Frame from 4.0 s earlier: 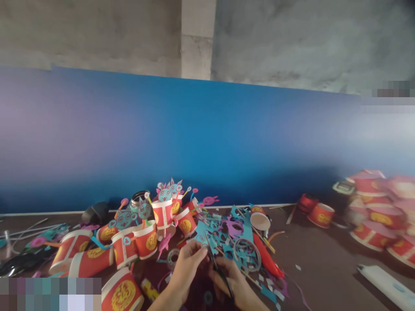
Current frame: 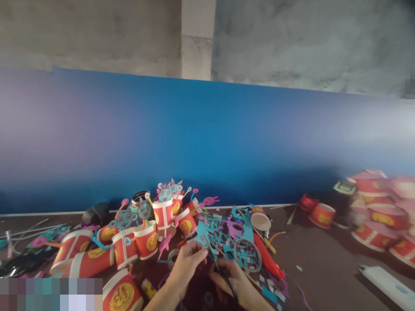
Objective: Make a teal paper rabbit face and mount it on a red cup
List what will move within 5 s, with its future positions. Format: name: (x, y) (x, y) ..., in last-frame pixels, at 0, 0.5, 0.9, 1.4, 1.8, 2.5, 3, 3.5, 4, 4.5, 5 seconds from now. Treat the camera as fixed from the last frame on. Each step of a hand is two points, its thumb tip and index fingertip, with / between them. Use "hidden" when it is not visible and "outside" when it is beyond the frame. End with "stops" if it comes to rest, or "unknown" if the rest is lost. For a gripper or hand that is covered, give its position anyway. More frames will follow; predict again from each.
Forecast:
black-handled scissors: (219, 270) (219, 269) (220, 271) (226, 257) (227, 258) (221, 267) (224, 265) stops
small teal paper cutout: (207, 251) (207, 251) (204, 250) (204, 271) (203, 289) stops
teal paper with round rabbit face drawing: (204, 232) (204, 232) (204, 232) (204, 232) (200, 232) (193, 232) (200, 240) (200, 240) (200, 241) (200, 239) (199, 237)
left hand: (210, 248)/(204, 257) (209, 251)/(203, 259) (209, 253)/(203, 261) (206, 279)/(202, 287) unknown
right hand: (206, 274)/(211, 281) (209, 274)/(211, 283) (212, 280)/(214, 286) (215, 259)/(217, 263) (215, 259)/(218, 260) (209, 269)/(209, 265) (211, 266)/(207, 258) (212, 263)/(213, 268) stops

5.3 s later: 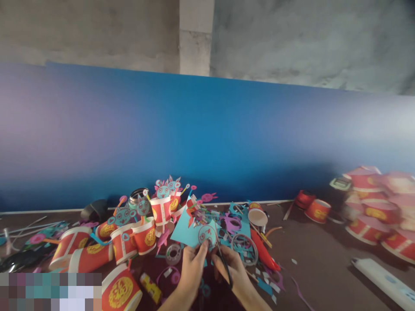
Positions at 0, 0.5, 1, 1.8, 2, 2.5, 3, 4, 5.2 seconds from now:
teal paper with round rabbit face drawing: (198, 232) (197, 231) (197, 231) (200, 230) (199, 230) (199, 230) (201, 228) (203, 229) (207, 231)
left hand: (210, 239)/(211, 251) (205, 236)/(206, 250) (206, 237)/(207, 254) (206, 235)/(206, 254) (205, 234)/(203, 253) (209, 236)/(203, 251) (208, 235)/(202, 246) (205, 232)/(203, 242) (206, 232)/(207, 239)

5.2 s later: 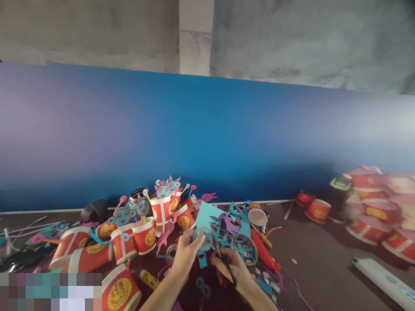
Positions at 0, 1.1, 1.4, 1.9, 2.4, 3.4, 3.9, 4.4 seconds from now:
left hand: (206, 232)/(207, 239) (210, 237)/(204, 246) (211, 240)/(206, 248) (208, 235)/(205, 247) (208, 234)/(204, 248) (208, 233)/(206, 250) stops
right hand: (211, 257)/(211, 264) (210, 256)/(209, 263) (209, 258)/(207, 261) (210, 256)/(208, 262) (208, 260)/(204, 255) (209, 259)/(207, 261) (210, 259)/(210, 263) (210, 258)/(210, 264)

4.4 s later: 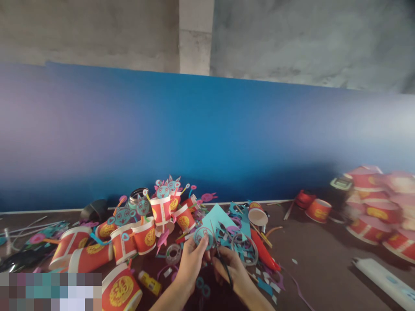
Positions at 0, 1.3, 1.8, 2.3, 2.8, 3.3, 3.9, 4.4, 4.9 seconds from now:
teal paper with round rabbit face drawing: (209, 232) (210, 233) (210, 233) (210, 235) (209, 237) (208, 237) (203, 236) (204, 239) (205, 239)
left hand: (208, 234)/(207, 251) (209, 235)/(207, 247) (209, 234)/(206, 245) (210, 237)/(210, 244) (209, 235)/(210, 244) (210, 235)/(209, 244) (206, 235)/(206, 241) (210, 237)/(206, 247) (211, 236)/(208, 245)

